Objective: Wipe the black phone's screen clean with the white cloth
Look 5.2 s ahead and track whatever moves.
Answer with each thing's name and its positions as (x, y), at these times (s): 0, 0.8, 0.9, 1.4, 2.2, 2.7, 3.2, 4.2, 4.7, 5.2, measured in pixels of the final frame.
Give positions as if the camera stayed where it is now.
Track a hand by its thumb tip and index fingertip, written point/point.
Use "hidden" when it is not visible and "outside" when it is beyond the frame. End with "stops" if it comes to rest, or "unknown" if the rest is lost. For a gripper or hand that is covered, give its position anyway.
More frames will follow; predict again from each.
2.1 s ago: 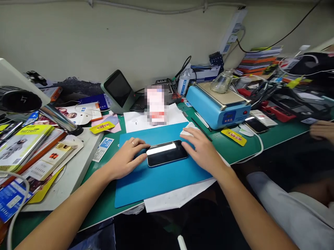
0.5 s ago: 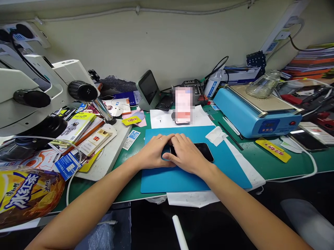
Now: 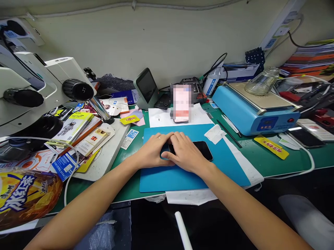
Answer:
white cloth: (215, 134) (215, 134) (215, 134) (215, 134) (215, 134) (215, 134) (215, 134) (190, 155) (176, 149) (204, 142)
clear glass screen protector: (192, 149) (192, 149) (192, 149) (189, 151) (189, 150) (188, 145) (182, 135) stops
left hand: (174, 162)/(178, 135) (176, 163)/(178, 133) (176, 162)/(178, 133) (175, 163)/(178, 135) (176, 162)/(176, 145) (172, 140)/(172, 146) (165, 135)/(166, 128) (168, 142)/(171, 142) (167, 142)/(171, 141) (172, 147)/(172, 143)
right hand: (160, 152)/(169, 147) (161, 152)/(169, 146) (161, 153)/(169, 146) (214, 136)/(208, 137) (213, 142)/(204, 141) (215, 141)/(204, 136) (215, 138)/(212, 131) (190, 171)/(182, 162) (163, 181)/(164, 155) (192, 161)/(190, 143)

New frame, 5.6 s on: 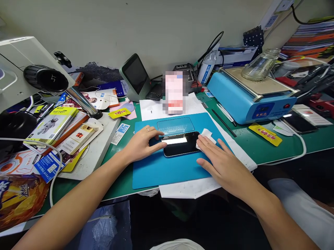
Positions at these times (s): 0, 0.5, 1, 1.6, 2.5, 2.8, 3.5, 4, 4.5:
white cloth: (207, 138) (207, 142) (207, 145) (206, 144) (200, 144) (200, 147) (189, 145) (190, 136) (184, 135)
left hand: (167, 143)/(165, 137) (169, 150)/(166, 137) (169, 149)/(166, 138) (168, 148)/(166, 137) (168, 147)/(167, 136) (168, 147)/(167, 136) (168, 148)/(167, 136) (168, 150)/(167, 137) (169, 152)/(167, 135)
right hand: (196, 160)/(193, 140) (197, 169)/(195, 144) (207, 152)/(206, 142) (205, 148)/(204, 150) (213, 146)/(208, 146) (209, 147)/(206, 145) (181, 156)/(179, 144) (186, 146)/(185, 139) (184, 147)/(181, 138)

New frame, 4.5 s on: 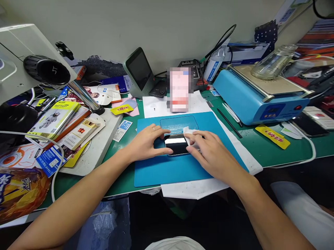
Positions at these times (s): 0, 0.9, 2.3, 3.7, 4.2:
white cloth: (189, 134) (192, 133) (216, 150) (194, 135) (203, 140)
left hand: (173, 151)/(172, 134) (172, 163)/(171, 132) (173, 158)/(170, 136) stops
right hand: (189, 146)/(186, 138) (188, 146)/(184, 136) (216, 164)/(209, 147) (193, 147)/(188, 134) (203, 150)/(199, 139)

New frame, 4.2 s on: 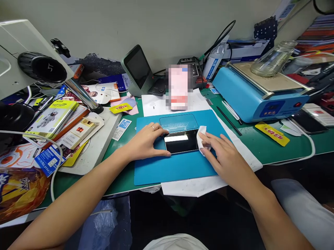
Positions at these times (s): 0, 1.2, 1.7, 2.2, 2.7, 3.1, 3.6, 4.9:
white cloth: (202, 138) (195, 144) (192, 146) (219, 129) (196, 135) (192, 134) (181, 143) (207, 138)
left hand: (172, 156)/(170, 134) (164, 134)/(170, 134) stops
right hand: (202, 148)/(198, 137) (206, 146)/(196, 134) (201, 146)/(199, 145) (218, 137)/(216, 135) (185, 160)/(184, 135) (168, 157)/(177, 133) (160, 176)/(167, 146) (189, 162)/(194, 137)

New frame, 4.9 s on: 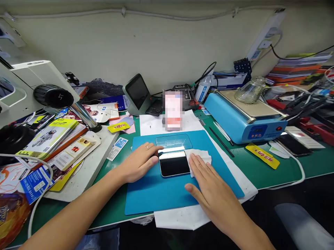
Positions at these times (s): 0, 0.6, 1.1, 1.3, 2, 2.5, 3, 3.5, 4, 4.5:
white cloth: (199, 159) (187, 165) (179, 157) (176, 164) (175, 159) (199, 155) (190, 160) (193, 156) (193, 153) (195, 153)
left hand: (159, 155)/(165, 149) (159, 156)/(165, 149) (159, 156)/(165, 152) stops
right hand: (183, 185)/(187, 157) (174, 199)/(175, 166) (156, 186)/(164, 157) (159, 201)/(161, 168) (152, 192)/(159, 159) (189, 177)/(188, 152) (176, 190)/(178, 160) (178, 182)/(181, 156) (175, 178)/(180, 153) (185, 176)/(186, 152)

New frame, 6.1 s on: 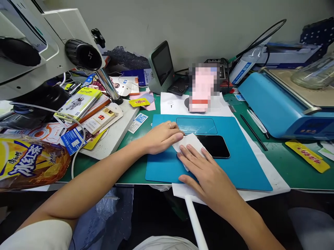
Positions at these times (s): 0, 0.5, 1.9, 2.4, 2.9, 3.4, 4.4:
white cloth: (189, 147) (191, 151) (263, 144) stops
clear glass screen protector: (197, 126) (197, 126) (197, 127) (203, 147) stops
left hand: (184, 133)/(185, 139) (184, 133)/(187, 133) (181, 126)/(183, 114) (193, 154)/(193, 137) (190, 157)/(195, 137) (189, 159)/(193, 134) (189, 159)/(190, 136)
right hand: (180, 176)/(177, 154) (182, 179)/(178, 155) (215, 122)/(211, 125) (229, 156)/(218, 152) (222, 156)/(214, 140) stops

